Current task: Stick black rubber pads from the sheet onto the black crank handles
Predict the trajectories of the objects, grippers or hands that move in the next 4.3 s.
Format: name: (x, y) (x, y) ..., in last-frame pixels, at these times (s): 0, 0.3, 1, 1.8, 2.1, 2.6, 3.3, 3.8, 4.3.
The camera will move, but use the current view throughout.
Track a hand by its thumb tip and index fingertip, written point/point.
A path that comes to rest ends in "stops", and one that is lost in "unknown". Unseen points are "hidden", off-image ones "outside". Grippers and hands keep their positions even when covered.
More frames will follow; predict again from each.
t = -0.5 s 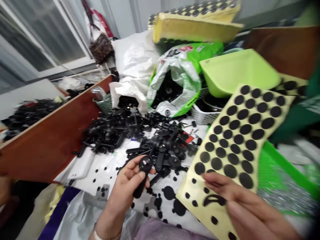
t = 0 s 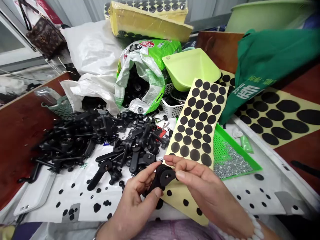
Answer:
black rubber pad: (167, 177) (170, 181) (167, 179) (166, 176) (164, 175) (162, 175) (159, 173) (157, 189) (100, 171)
black crank handle: (157, 182) (155, 179) (157, 184) (157, 181) (156, 181) (155, 186) (155, 181) (151, 197) (101, 171)
left hand: (161, 187)/(160, 162) (160, 184)/(158, 160) (162, 190)/(161, 164) (162, 181)/(162, 164) (161, 183)/(161, 164) (152, 174)/(158, 165) (158, 178)/(158, 165) (156, 177)/(161, 180) (106, 169)/(104, 158)
right hand: (175, 170)/(177, 179) (177, 173)/(179, 181) (174, 172)/(178, 180) (171, 170)/(174, 179) (169, 170)/(173, 179) (168, 170)/(171, 178) (169, 169)/(172, 162) (159, 184)/(154, 183) (155, 188)/(147, 180)

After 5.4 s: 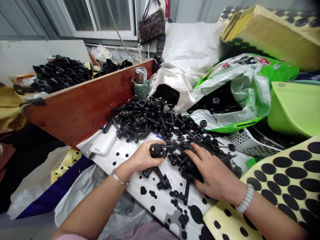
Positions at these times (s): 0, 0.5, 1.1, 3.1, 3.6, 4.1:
black rubber pad: (156, 150) (151, 143) (78, 200) hidden hidden hidden
black crank handle: (159, 151) (153, 148) (76, 213) hidden hidden hidden
bunch of black crank handles: (193, 167) (190, 163) (189, 165) (104, 224) hidden hidden
left hand: (162, 159)/(165, 144) (163, 152)/(162, 139) (90, 209)/(97, 190) unknown
right hand: (199, 176)/(186, 151) (200, 175)/(186, 151) (196, 173)/(184, 152) (108, 217)/(107, 201) (158, 167)/(160, 156) (199, 153)/(202, 147)

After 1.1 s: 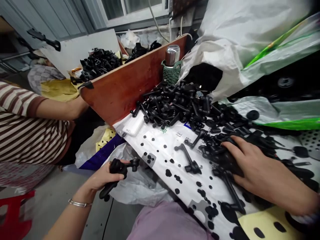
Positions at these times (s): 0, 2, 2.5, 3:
bunch of black crank handles: (225, 160) (135, 189) hidden hidden
right hand: (235, 170)/(221, 144) (138, 185)/(136, 173) (188, 154)/(190, 143) (243, 149)/(248, 142)

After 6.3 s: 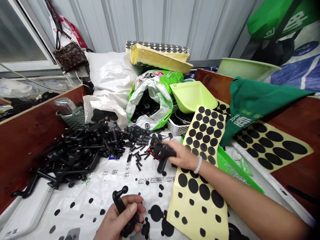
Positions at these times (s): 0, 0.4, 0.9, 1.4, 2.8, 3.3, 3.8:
black crank handle: (124, 210) (161, 159) (157, 158) hidden outside hidden hidden
handful of black crank handles: (162, 153) (201, 130) (227, 152) outside outside hidden hidden
left hand: (138, 199)/(141, 197) (166, 167)/(165, 166) (161, 168)/(161, 166) unknown
right hand: (169, 156)/(161, 144) (195, 134)/(191, 131) (221, 154)/(212, 149) outside outside outside (213, 186)/(213, 175)

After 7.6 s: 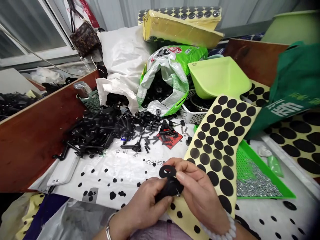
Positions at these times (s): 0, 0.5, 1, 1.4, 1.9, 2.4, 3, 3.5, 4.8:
black crank handle: (167, 189) (159, 180) (159, 184) (159, 183) (160, 184) (160, 184) (160, 183) (161, 182) (159, 186)
black rubber pad: (167, 172) (170, 179) (167, 179) (166, 178) (167, 179) (167, 179) (167, 178) (167, 177) (162, 182)
left hand: (172, 197)/(175, 192) (166, 185)/(166, 188) (166, 193)/(167, 190) (166, 191)/(167, 191) (167, 192)/(167, 192) (167, 192)/(167, 191) (167, 190)/(167, 191) (166, 187)/(167, 190) (160, 182)/(157, 202)
right hand: (178, 171)/(177, 177) (175, 172)/(177, 179) (170, 173)/(174, 180) (170, 174)/(174, 181) (171, 175)/(175, 181) (171, 174)/(176, 181) (171, 173)/(174, 178) (170, 173)/(174, 179) (162, 175)/(163, 178)

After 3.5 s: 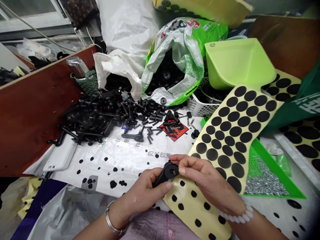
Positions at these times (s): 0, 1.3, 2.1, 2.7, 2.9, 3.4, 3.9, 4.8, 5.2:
yellow sheet of black pads: (225, 143) (225, 143) (230, 159) (237, 158) (233, 157) (230, 158) (219, 153) (219, 149) (217, 145)
black crank handle: (164, 175) (162, 178) (124, 160) stops
black rubber pad: (172, 171) (166, 175) (132, 153) stops
black rubber pad: hidden (218, 183) (218, 183) (218, 183) (218, 183) (207, 179) (206, 190) (193, 182) (195, 184)
left hand: (173, 183)/(172, 184) (166, 177)/(162, 196) (190, 174)/(187, 163) (210, 181)/(209, 174) (210, 181)/(210, 175) (202, 173)/(203, 172) (191, 166)/(194, 164) (193, 183)/(193, 168) (199, 182)/(197, 174)
right hand: (179, 168)/(183, 175) (170, 170)/(170, 173) (220, 180)/(214, 175) (219, 176)/(209, 172) (215, 174)/(209, 175) (211, 185)/(201, 186) (209, 188)/(210, 194) (197, 189)/(192, 192) (194, 194)/(187, 194)

